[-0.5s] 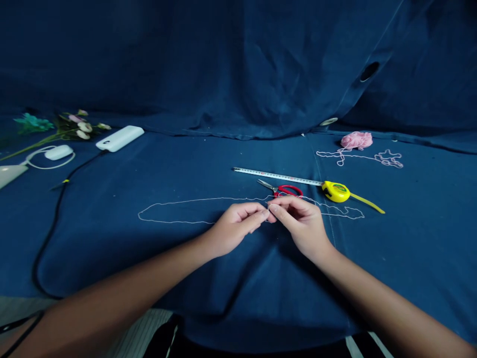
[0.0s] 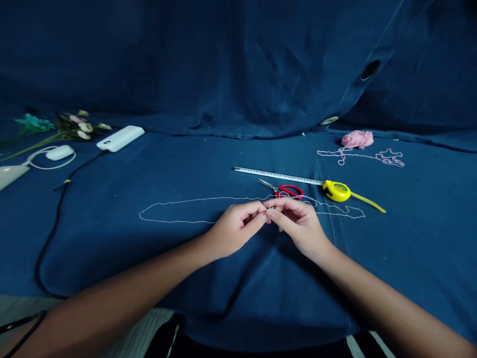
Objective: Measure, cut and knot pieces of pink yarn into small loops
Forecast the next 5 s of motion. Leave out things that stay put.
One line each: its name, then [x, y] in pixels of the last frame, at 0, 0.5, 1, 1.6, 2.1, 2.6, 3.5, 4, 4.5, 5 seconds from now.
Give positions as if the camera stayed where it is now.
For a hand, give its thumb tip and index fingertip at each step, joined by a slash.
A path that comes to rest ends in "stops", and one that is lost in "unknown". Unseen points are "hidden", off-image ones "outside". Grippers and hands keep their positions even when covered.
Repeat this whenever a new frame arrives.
long cut strand of pink yarn: [250, 199] [228, 198] [265, 205] [265, 206] [266, 204] [267, 207] [269, 219] [267, 215] stops
left hand: [267, 215]/[266, 225] [264, 208]/[268, 223] [264, 205]/[261, 219] [264, 202]/[271, 207] [266, 211]/[268, 227] [267, 210]/[268, 226] [263, 222]/[260, 238] [264, 215]/[258, 230] [267, 211]/[266, 228] [265, 213]/[267, 227]
right hand: [267, 214]/[263, 207] [269, 215]/[266, 211] [273, 209]/[271, 211] [272, 216]/[270, 222] [275, 206]/[269, 207] [273, 216]/[269, 222] [276, 221]/[273, 225] [279, 216]/[271, 209] [272, 219]/[270, 220] [277, 219]/[277, 222]

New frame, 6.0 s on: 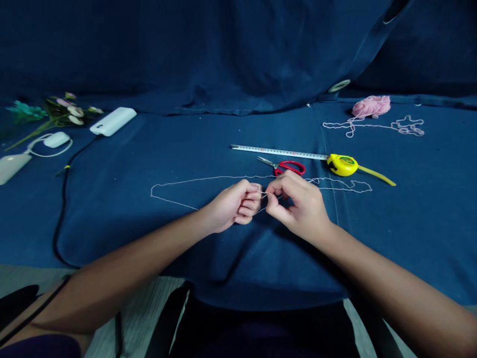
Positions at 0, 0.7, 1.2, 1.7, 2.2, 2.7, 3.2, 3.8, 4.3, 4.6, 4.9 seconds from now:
long cut strand of pink yarn: [264, 194] [263, 190] [263, 196] [263, 196] [265, 190] [265, 191] [266, 197] [263, 189] [259, 184] [262, 186] [264, 185]
left hand: [260, 191]/[248, 199] [262, 182]/[254, 198] [263, 196]/[251, 203] [261, 194]/[250, 203] [261, 184]/[260, 197] [264, 184]/[260, 200] [267, 199]/[254, 210] [261, 185]/[249, 199] [259, 182]/[246, 196] [263, 185]/[251, 200] [265, 186]/[261, 202]
right hand: [271, 197]/[269, 199] [270, 198]/[266, 201] [268, 199]/[267, 201] [269, 198]/[268, 199] [270, 196]/[269, 198] [272, 197]/[271, 200] [270, 197]/[270, 200] [271, 197]/[268, 194] [268, 195]/[259, 187] [264, 196]/[261, 187] [266, 191]/[264, 191]

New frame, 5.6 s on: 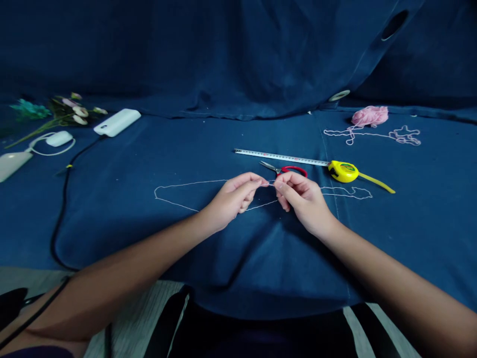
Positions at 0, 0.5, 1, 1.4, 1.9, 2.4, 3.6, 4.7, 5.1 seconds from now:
long cut strand of pink yarn: [271, 185] [270, 181] [267, 174] [269, 177] [271, 187] [268, 182] [255, 184] [249, 181] [255, 187]
red-handled scissors: [284, 171] [284, 171] [284, 171] [284, 171] [284, 171] [284, 171] [314, 164] [278, 203] [279, 200]
left hand: [263, 181]/[267, 186] [261, 181]/[261, 189] [261, 176]/[259, 177] [261, 180]/[263, 186] [266, 191]/[266, 176] [271, 189]/[273, 194] [246, 168]/[245, 180] [246, 164]/[247, 181] [257, 172]/[263, 184]
right hand: [278, 182]/[276, 190] [285, 174]/[285, 183] [299, 164]/[302, 174] [300, 162]/[300, 172] [293, 169]/[294, 177] [293, 167]/[292, 165] [317, 158]/[301, 181] [271, 198]/[274, 230] [274, 195]/[275, 226]

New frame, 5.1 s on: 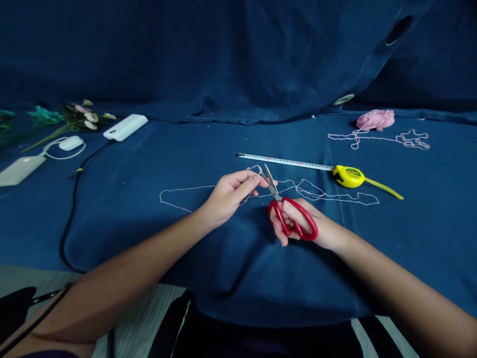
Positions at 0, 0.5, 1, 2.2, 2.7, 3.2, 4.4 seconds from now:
long cut strand of pink yarn: [259, 193] [248, 195] [248, 196] [252, 195] [256, 193] [261, 190] [271, 197]
red-handled scissors: [284, 207] [283, 210] [282, 211] [282, 209] [285, 209] [284, 208] [276, 186]
left hand: [261, 178]/[267, 189] [255, 176]/[248, 197] [257, 176]/[251, 198] [262, 179]/[267, 189] [265, 183]/[265, 195] [265, 183]/[265, 196] [270, 197]/[275, 195]
right hand: [278, 201]/[279, 232] [279, 208]/[289, 241] [276, 210]/[286, 239] [277, 209]/[286, 236] [280, 203]/[281, 233] [280, 202]/[281, 233] [275, 201]/[275, 206]

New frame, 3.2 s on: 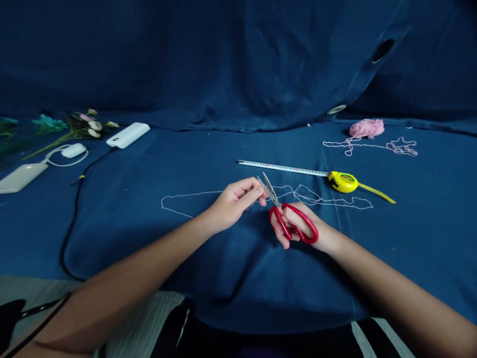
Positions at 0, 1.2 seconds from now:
long cut strand of pink yarn: [261, 195] [271, 201]
red-handled scissors: [283, 212] [275, 191]
left hand: [265, 189]/[265, 200] [269, 202]/[275, 199]
right hand: [279, 207]/[280, 236] [274, 206]/[274, 210]

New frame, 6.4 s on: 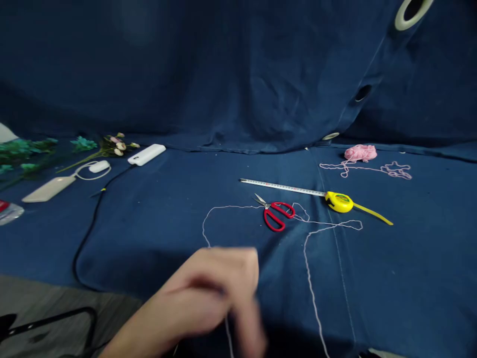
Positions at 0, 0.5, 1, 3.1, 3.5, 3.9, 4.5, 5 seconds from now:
long cut strand of pink yarn: [287, 253] [303, 276] [316, 242] [288, 200] [282, 201] [278, 202] [262, 200] [254, 182]
red-handled scissors: [274, 211] [276, 211] [258, 149] [235, 166] stops
left hand: [256, 284]/[277, 286] [277, 233]/[287, 209] [268, 169]/[265, 152] [249, 186]/[239, 200] [253, 182]/[263, 191] [253, 181]/[272, 204] [242, 177]/[249, 204] [169, 156]/[189, 150]

